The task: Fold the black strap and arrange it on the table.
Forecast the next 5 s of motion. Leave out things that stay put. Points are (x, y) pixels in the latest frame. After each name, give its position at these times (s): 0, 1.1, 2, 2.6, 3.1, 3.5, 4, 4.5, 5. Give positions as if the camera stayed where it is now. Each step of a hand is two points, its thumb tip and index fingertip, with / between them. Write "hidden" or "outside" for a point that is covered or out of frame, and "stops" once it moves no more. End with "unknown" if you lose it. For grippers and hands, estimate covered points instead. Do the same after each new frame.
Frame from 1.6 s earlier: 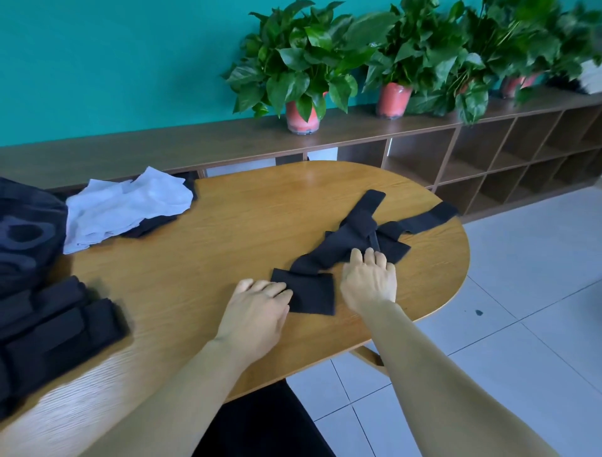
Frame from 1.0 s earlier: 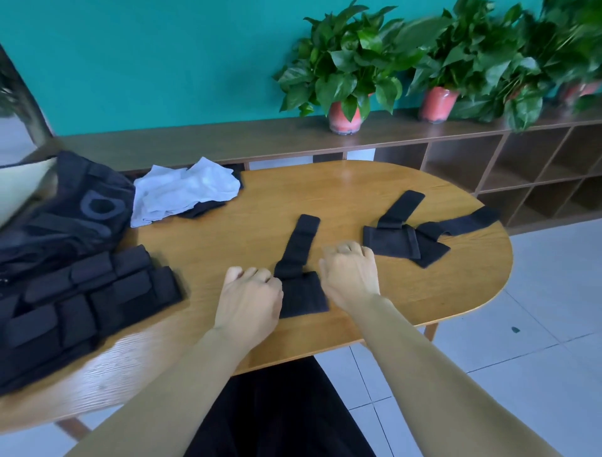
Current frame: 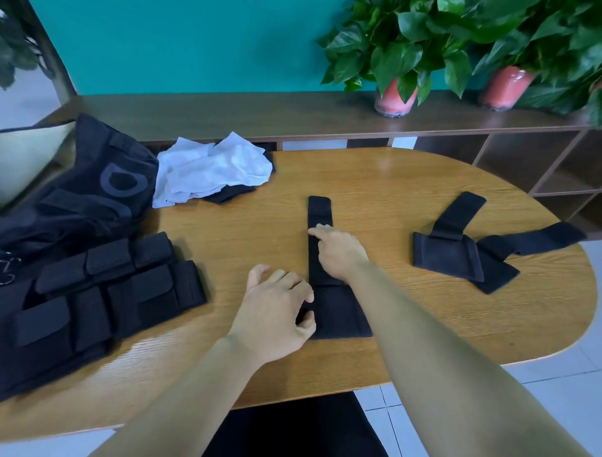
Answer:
black wrist wrap with strap: (325, 294) (327, 286) (322, 276) (318, 285) (310, 310) (308, 281) (307, 279) (300, 286) (292, 316)
left hand: (312, 312)/(310, 307) (304, 288)/(304, 294) (302, 273)/(286, 248) (306, 299)/(323, 271) (290, 310)/(304, 307) (283, 296)/(277, 300) (280, 277)/(272, 258) (293, 293)/(297, 264) (280, 332)/(283, 302)
right hand: (326, 242)/(310, 224) (350, 296)/(350, 301) (349, 273)/(361, 252) (330, 287)/(319, 264) (329, 318)/(318, 309) (326, 286)/(335, 296) (333, 275)/(347, 263) (308, 291)/(300, 266) (308, 322)/(296, 302)

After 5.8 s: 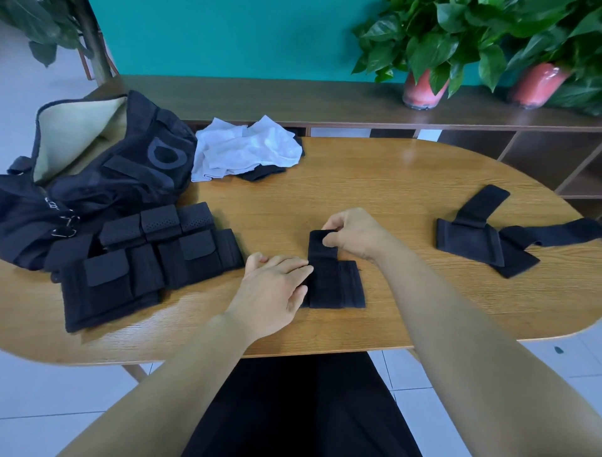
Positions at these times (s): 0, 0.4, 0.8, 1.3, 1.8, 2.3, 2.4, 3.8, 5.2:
black wrist wrap with strap: (326, 281) (319, 289) (322, 292) (339, 291) (224, 271) (168, 248) (163, 244) (206, 246) (206, 246)
black wrist wrap with strap: (470, 234) (470, 234) (470, 234) (470, 234) (470, 234) (470, 234) (470, 234) (441, 231) (350, 254)
left hand: (301, 286)/(306, 272) (304, 285)/(309, 266) (305, 280)/(307, 263) (324, 275)/(310, 275) (223, 254)/(211, 254) (165, 245)/(157, 238) (158, 239)/(152, 231) (398, 244)/(416, 233) (347, 276)/(358, 270)
right hand: (323, 241)/(319, 238) (331, 271)/(319, 268) (341, 310)/(324, 291) (340, 281)/(371, 263) (257, 251)/(275, 221) (209, 230)/(227, 203) (208, 224)/(225, 199) (450, 254)/(452, 232) (412, 265)/(395, 249)

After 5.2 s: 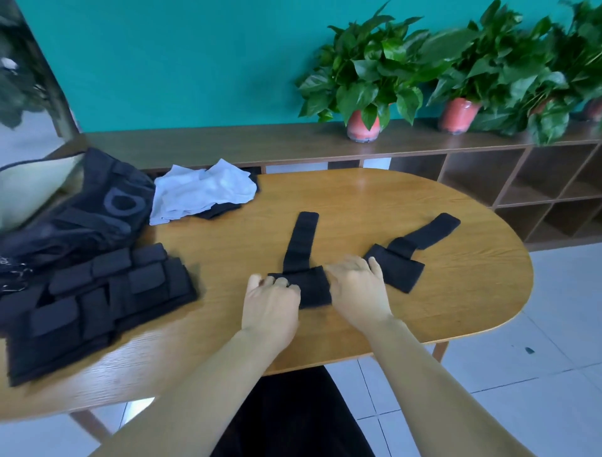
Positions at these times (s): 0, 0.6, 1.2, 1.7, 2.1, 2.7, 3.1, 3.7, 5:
black wrist wrap with strap: (301, 279) (290, 290) (294, 289) (292, 286) (291, 294) (293, 280) (292, 276) (288, 277) (276, 291)
left hand: (281, 298)/(293, 291) (280, 295)/(284, 278) (274, 287)/(278, 274) (282, 308)/(281, 281) (261, 292)/(273, 292) (268, 285)/(256, 286) (268, 277)/(255, 254) (269, 281)/(277, 261) (242, 298)/(236, 307)
right hand: (339, 280)/(325, 268) (293, 272)/(284, 266) (301, 238)/(284, 224) (298, 302)/(287, 275) (302, 310)/(290, 283) (303, 282)/(305, 289) (303, 274)/(313, 277) (289, 279)/(284, 262) (283, 297)/(282, 295)

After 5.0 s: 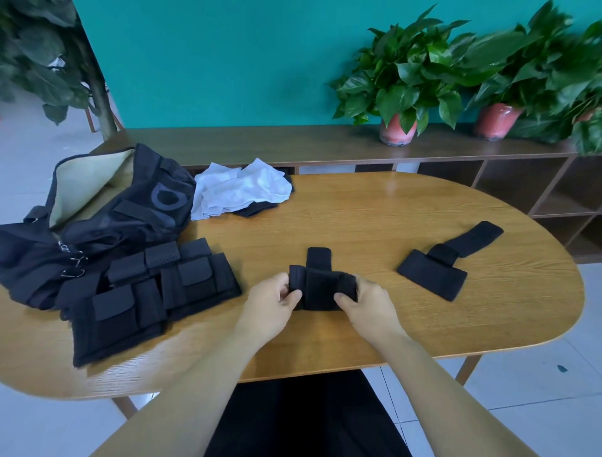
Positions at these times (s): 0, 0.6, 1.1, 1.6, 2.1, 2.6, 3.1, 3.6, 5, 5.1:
black wrist wrap with strap: (321, 286) (319, 283) (316, 284) (314, 308) (322, 306) (320, 305) (312, 307) (316, 306) (185, 293) (164, 297)
left hand: (297, 290)/(291, 298) (297, 278)/(290, 268) (307, 286)/(310, 260) (306, 322)/(307, 292) (307, 317)/(308, 287) (305, 317)/(306, 288) (308, 316)/(303, 286) (309, 311)/(315, 299) (138, 288)/(130, 282) (113, 292)/(102, 282)
right hand: (338, 292)/(337, 290) (336, 280)/(346, 271) (321, 286)/(314, 266) (322, 311)/(311, 291) (310, 265)/(318, 259) (320, 265)/(311, 260) (337, 325)/(326, 321) (331, 321)/(318, 320) (174, 274)/(202, 246) (151, 276)/(178, 247)

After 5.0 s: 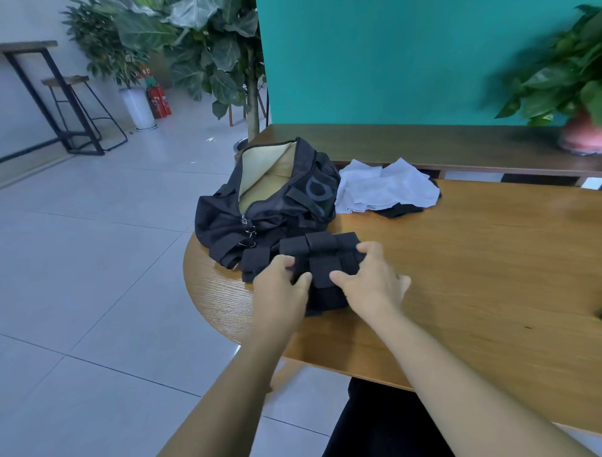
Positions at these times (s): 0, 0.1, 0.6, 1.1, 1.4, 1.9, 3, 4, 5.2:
black wrist wrap with strap: (323, 282) (304, 281) (289, 280) (298, 285) (264, 278) stops
black wrist wrap with strap: outside outside outside outside outside outside (547, 306) (474, 313) (483, 323)
left hand: (305, 270)/(299, 264) (285, 270)/(277, 259) (262, 272)/(252, 253) (272, 296)/(283, 277) (314, 295)/(329, 271) (473, 285)/(501, 263) (500, 329)/(520, 321) (466, 323)/(465, 313) (462, 317)/(465, 316)
right hand: (334, 265)/(360, 243) (314, 262)/(337, 239) (294, 256)/(309, 236) (307, 291)/(301, 278) (351, 283)/(344, 273) (517, 313)/(502, 294) (551, 373)/(543, 341) (486, 292)/(470, 277) (506, 358)/(486, 314)

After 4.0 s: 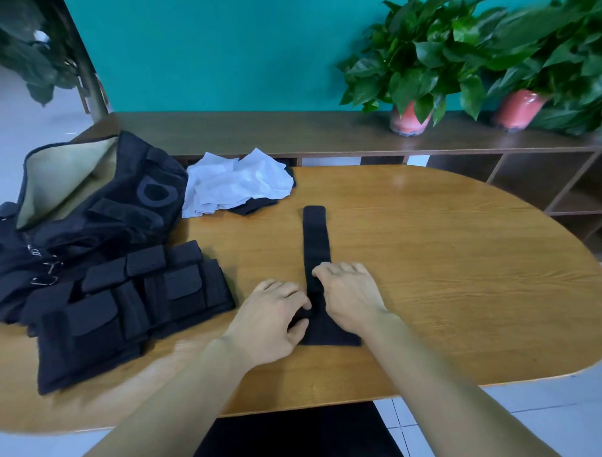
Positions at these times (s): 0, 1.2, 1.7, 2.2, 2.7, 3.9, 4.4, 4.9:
black wrist wrap with strap: (318, 303) (321, 310) (323, 286) (322, 286) (316, 297) (312, 290) (307, 289) (309, 305)
left hand: (306, 318)/(309, 306) (299, 315)/(306, 311) (305, 302)/(296, 291) (306, 283)/(302, 256) (314, 324)/(316, 283) (284, 299)/(285, 282) (290, 290)/(296, 266) (300, 320)/(301, 286)
right hand: (325, 282)/(313, 268) (337, 345)/(323, 305) (344, 304)/(344, 300) (345, 283)/(347, 261) (324, 307)/(317, 280) (324, 294)/(340, 289) (311, 288)/(311, 263) (315, 318)/(311, 285)

